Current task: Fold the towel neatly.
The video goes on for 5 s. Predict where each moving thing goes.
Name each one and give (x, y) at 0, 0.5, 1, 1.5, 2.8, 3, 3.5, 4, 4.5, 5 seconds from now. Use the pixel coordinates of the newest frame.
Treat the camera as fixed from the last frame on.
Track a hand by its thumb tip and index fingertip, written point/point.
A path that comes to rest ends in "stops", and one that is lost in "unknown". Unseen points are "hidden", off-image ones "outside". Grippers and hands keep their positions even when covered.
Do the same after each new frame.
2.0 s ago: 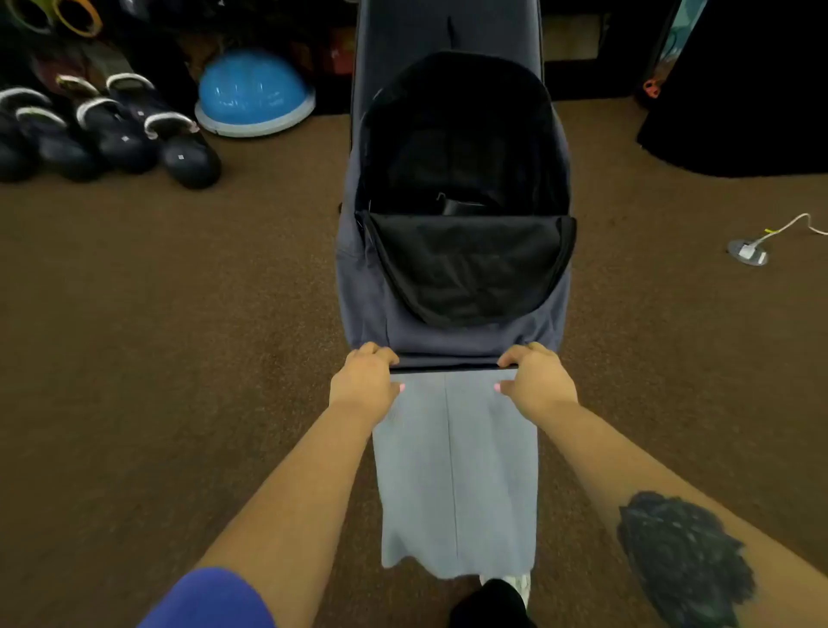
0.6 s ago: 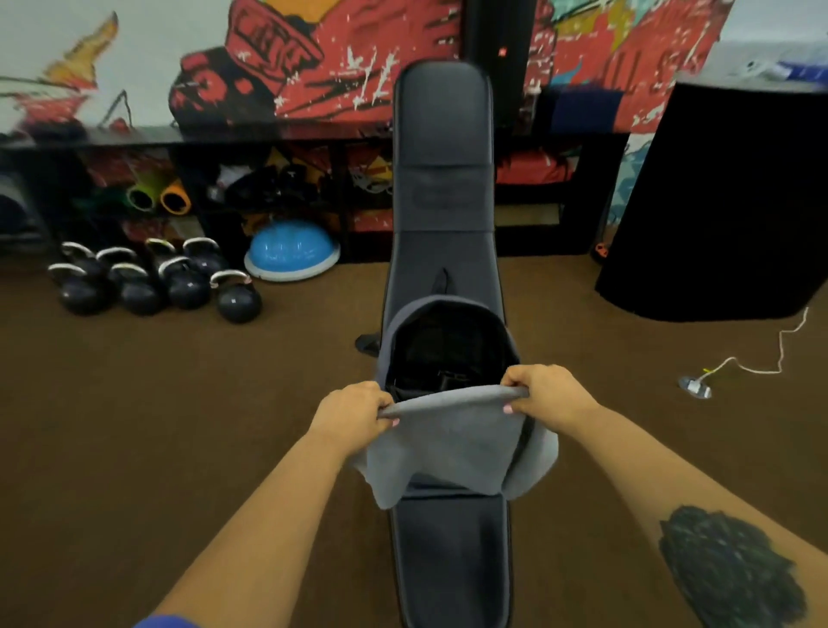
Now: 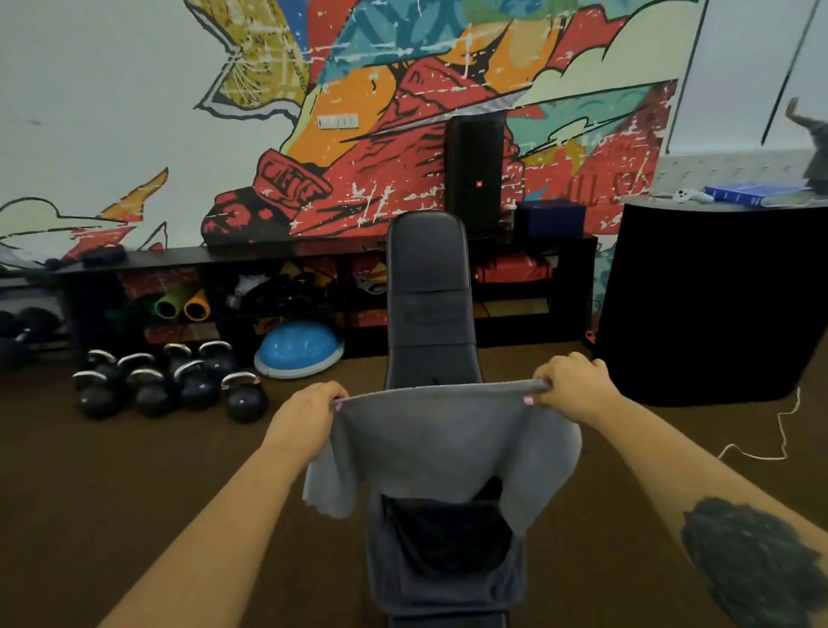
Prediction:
gray towel: (442, 443) (468, 399) (484, 408) (472, 366) (448, 355) (457, 350) (460, 352) (485, 326) (500, 333) (496, 336)
left hand: (338, 402)/(348, 404) (348, 374)/(336, 393) (415, 356)/(442, 349) (462, 336)/(469, 314) (453, 283)/(450, 288) (460, 286)/(458, 290) (464, 303)/(446, 309) (443, 342)/(433, 338) (448, 340)/(437, 343) (421, 335)/(414, 338)
right hand: (523, 392)/(539, 396) (551, 330)/(593, 338) (497, 342)/(513, 349) (459, 314)/(462, 313) (463, 290)/(455, 288) (461, 289)/(452, 289) (470, 273)/(461, 276) (521, 245)/(510, 248) (535, 252)/(524, 256) (530, 259)/(520, 263)

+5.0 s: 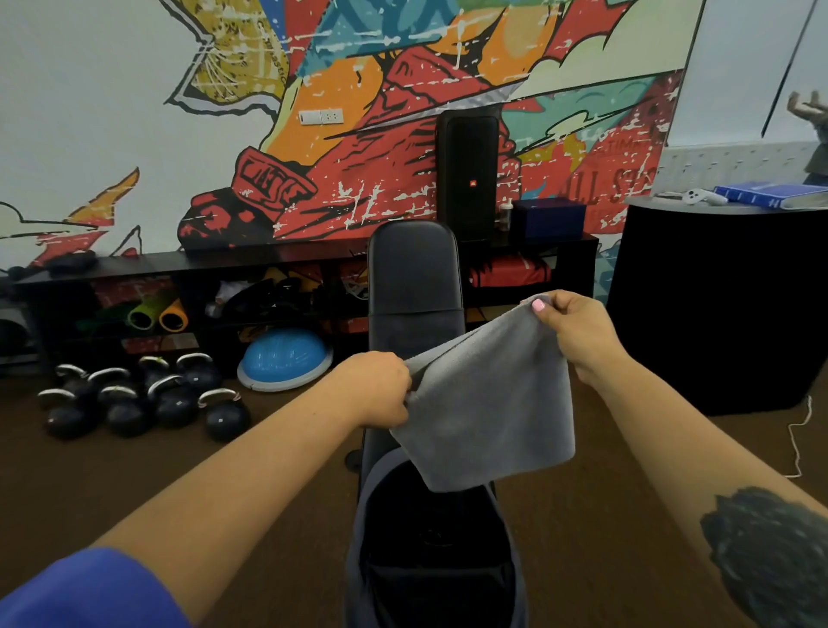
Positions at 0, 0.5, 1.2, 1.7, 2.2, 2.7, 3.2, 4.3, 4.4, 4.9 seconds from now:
gray towel: (492, 401) (475, 391) (491, 393) (503, 403) (501, 404) (471, 402) (452, 386) (451, 400) (447, 402) (455, 402)
left hand: (395, 401)/(386, 404) (404, 360)/(385, 351) (412, 353)/(393, 355) (398, 395)/(411, 381) (481, 369)/(470, 381) (436, 340)/(449, 353) (422, 321)/(441, 306) (430, 301)/(446, 296) (427, 303)/(443, 297) (423, 309)/(443, 313)
right hand: (535, 299)/(522, 302) (557, 303)/(546, 304) (570, 300)/(560, 306) (547, 297)/(543, 304) (519, 289)/(519, 291) (525, 315)/(525, 319) (470, 348)/(474, 351) (464, 333)/(461, 336) (453, 340)/(452, 340) (465, 331)/(466, 329)

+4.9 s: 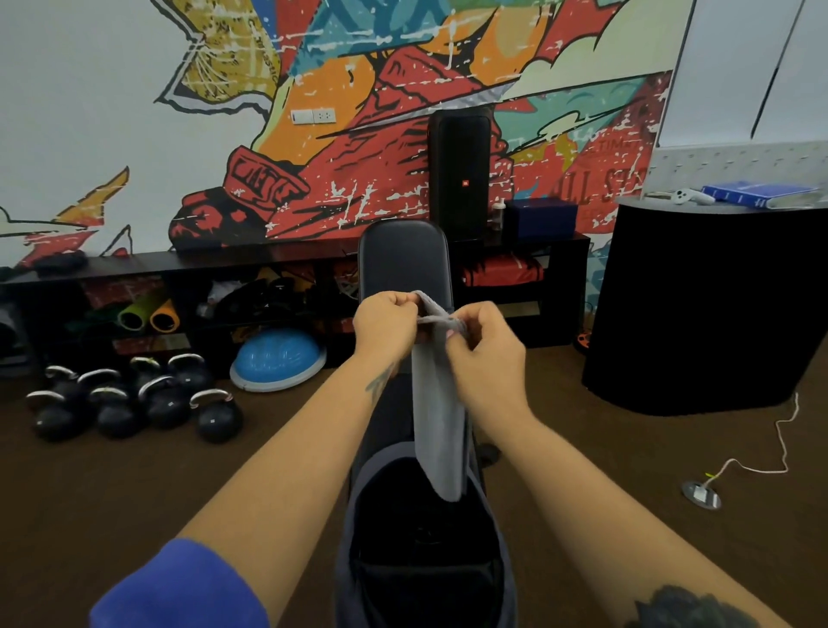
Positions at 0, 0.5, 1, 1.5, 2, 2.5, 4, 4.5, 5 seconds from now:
gray towel: (439, 399) (473, 389) (455, 396) (432, 383) (457, 386) (462, 379) (457, 395) (464, 391) (462, 389)
left hand: (408, 306)/(427, 310) (422, 338)/(402, 332) (482, 323)/(456, 319) (436, 295)/(424, 291) (394, 323)/(432, 390) (432, 332)/(410, 322) (432, 345)/(438, 345) (430, 351)/(426, 350) (443, 380)/(444, 370)
right hand: (448, 327)/(449, 326) (486, 313)/(492, 300) (476, 308)/(482, 291) (453, 367)/(448, 374) (466, 327)/(455, 327) (481, 323)/(512, 307) (466, 387)/(467, 370) (494, 340)/(499, 366) (474, 368)/(470, 369)

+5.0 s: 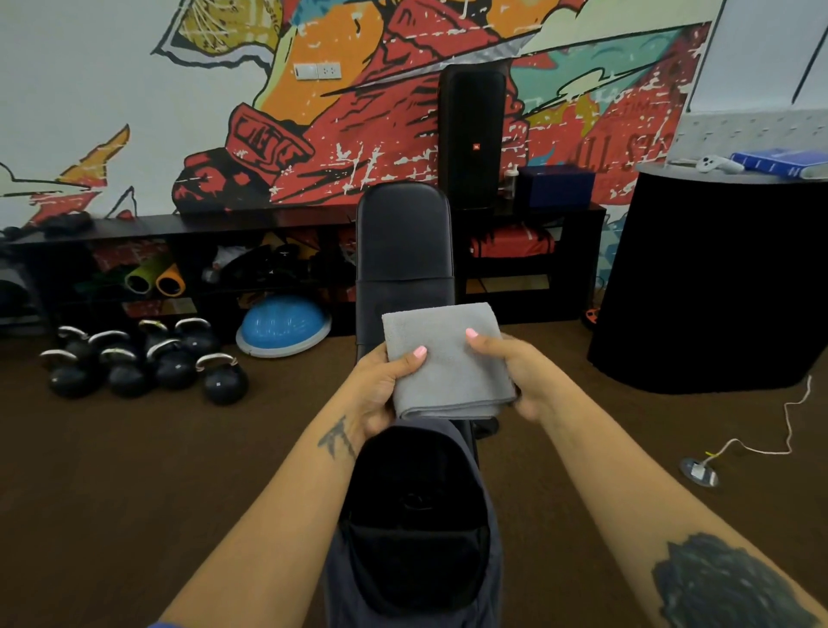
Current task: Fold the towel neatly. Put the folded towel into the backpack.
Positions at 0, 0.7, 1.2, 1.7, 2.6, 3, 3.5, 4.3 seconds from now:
gray towel: (448, 360) (437, 378) (450, 420) (422, 440) (414, 455) (405, 480) (389, 513) (393, 507)
black bottle with loop lid: hidden hidden hidden (413, 500) (412, 518) (412, 543) (412, 552) (406, 541)
left hand: (428, 350)/(430, 339) (418, 379)/(413, 366) (400, 436)/(405, 432) (414, 484)/(400, 467) (423, 533)/(407, 499) (416, 563)/(411, 514) (414, 570)/(411, 517) (410, 563)/(407, 513)
right hand: (461, 338)/(457, 339) (473, 369)/(447, 361) (457, 419)/(460, 411) (436, 441)/(427, 435) (430, 451)/(414, 446) (408, 471)/(407, 468) (408, 507)/(404, 503) (417, 503)/(417, 491)

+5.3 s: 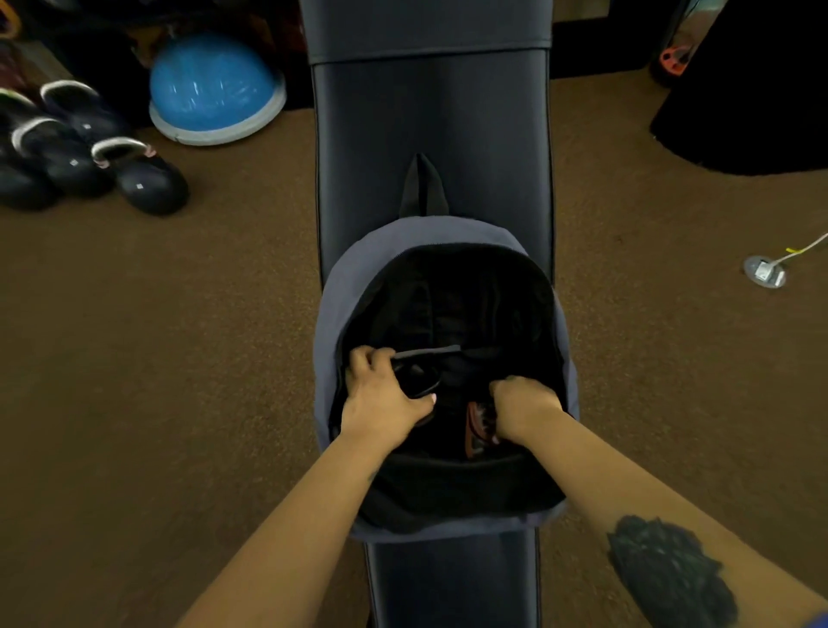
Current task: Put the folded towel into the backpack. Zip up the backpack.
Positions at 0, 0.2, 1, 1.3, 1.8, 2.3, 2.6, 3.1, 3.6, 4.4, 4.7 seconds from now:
patterned pouch with brown trim: (484, 427) (483, 427) (461, 422) (460, 422) (465, 420) (467, 420) (474, 417) (481, 409) stops
left hand: (435, 392)/(390, 347) (441, 392)/(385, 358) (426, 406)/(409, 403) (431, 404)/(387, 370) (437, 397)/(379, 350) (439, 396)/(378, 355) (414, 412)/(376, 362) (313, 439)/(318, 438) (325, 454)/(337, 441) (328, 430)/(326, 418) (319, 423)/(327, 426)
right hand: (500, 417)/(495, 396) (502, 440)/(494, 406) (477, 400)/(471, 394) (475, 401)/(478, 370) (477, 414)/(481, 375) (478, 397)/(482, 372) (487, 387)/(483, 368) (523, 401)/(518, 396) (333, 430)/(337, 418) (349, 426)/(342, 411) (350, 428)/(338, 422)

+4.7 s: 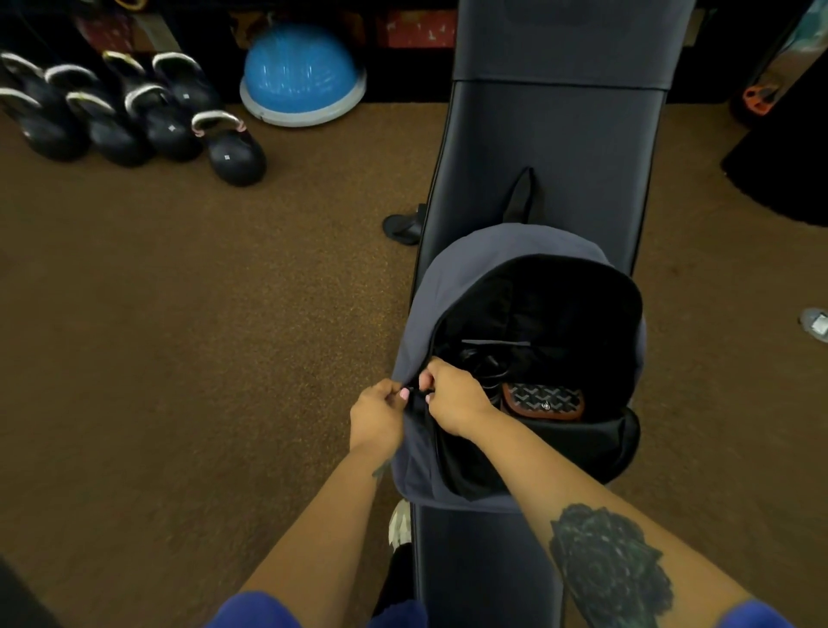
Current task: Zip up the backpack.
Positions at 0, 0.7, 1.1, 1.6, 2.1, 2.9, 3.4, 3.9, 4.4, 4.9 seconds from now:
blue-gray JanSport backpack: (520, 369) (518, 371) (519, 371) (520, 369) (518, 371) (519, 371) (516, 373) (526, 376) (521, 381) (530, 383)
left hand: (403, 389)/(407, 393) (406, 388)/(404, 392) (388, 388)/(388, 382) (399, 391)/(403, 390) (403, 399)/(395, 405) (440, 312)/(431, 303) (438, 309)/(429, 310) (501, 283)/(500, 264) (489, 281)/(489, 275) (519, 277)/(513, 267)
right hand: (432, 397)/(424, 389) (426, 403)/(403, 385) (414, 386)/(414, 382) (412, 370)/(414, 366) (421, 338)/(437, 334) (442, 286)/(446, 295) (483, 266)/(489, 273) (510, 262)/(513, 275) (545, 265)/(544, 282) (608, 274)/(616, 280)

